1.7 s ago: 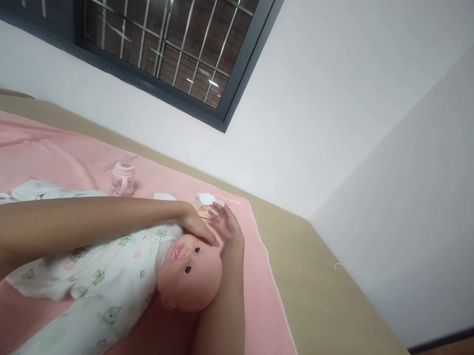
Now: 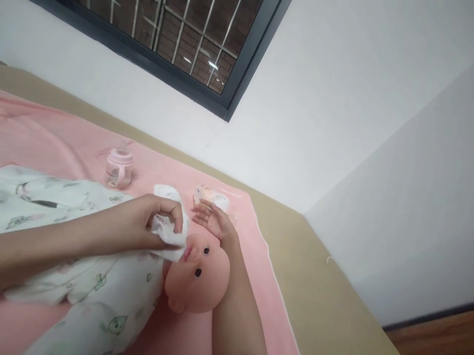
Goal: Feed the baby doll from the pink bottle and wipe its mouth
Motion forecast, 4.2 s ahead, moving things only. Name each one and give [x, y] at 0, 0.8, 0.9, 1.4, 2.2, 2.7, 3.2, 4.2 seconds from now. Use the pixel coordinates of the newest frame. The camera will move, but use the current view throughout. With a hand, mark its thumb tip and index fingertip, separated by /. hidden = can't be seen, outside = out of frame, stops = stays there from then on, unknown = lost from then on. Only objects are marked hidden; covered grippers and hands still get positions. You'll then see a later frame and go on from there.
white wipe: [170, 235] [163, 257] [163, 256] [165, 250] [174, 241] [180, 239] [176, 251] [171, 233]
left hand: [173, 251]/[173, 239] [156, 254]/[164, 259] [159, 253]/[164, 258] [178, 248]/[169, 251] [161, 239]/[177, 246] [176, 242]/[192, 245] [177, 251]/[183, 251] [187, 240]/[188, 242]

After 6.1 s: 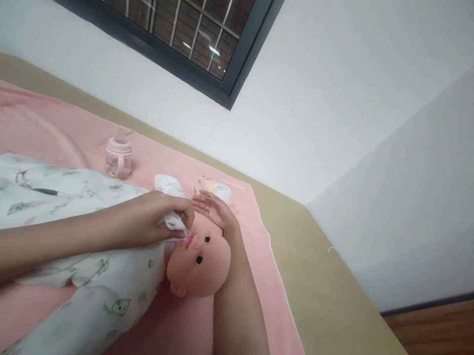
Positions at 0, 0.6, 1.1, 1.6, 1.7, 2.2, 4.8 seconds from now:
white wipe: [174, 224] [180, 223] [180, 231] [183, 229] [183, 228] [169, 189] [213, 185]
left hand: [183, 230]/[183, 232] [184, 226]/[188, 231] [181, 233]/[191, 237] [182, 233]/[193, 235] [185, 233]/[193, 234] [181, 191]/[185, 184] [125, 151]/[124, 140]
right hand: [209, 194]/[200, 193] [209, 195]/[201, 193] [209, 194]/[201, 193] [209, 194]/[201, 193] [209, 194]/[201, 194] [207, 201]/[193, 198] [232, 210]/[238, 199]

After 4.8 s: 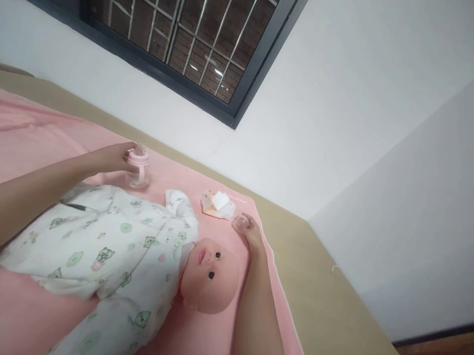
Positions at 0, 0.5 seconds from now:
pink baby bottle: [138, 168] [166, 169]
clear bottle cap: [241, 223] [254, 196]
left hand: [143, 169]/[142, 158] [171, 175]/[172, 156]
right hand: [237, 224]/[242, 214] [250, 197]/[253, 188]

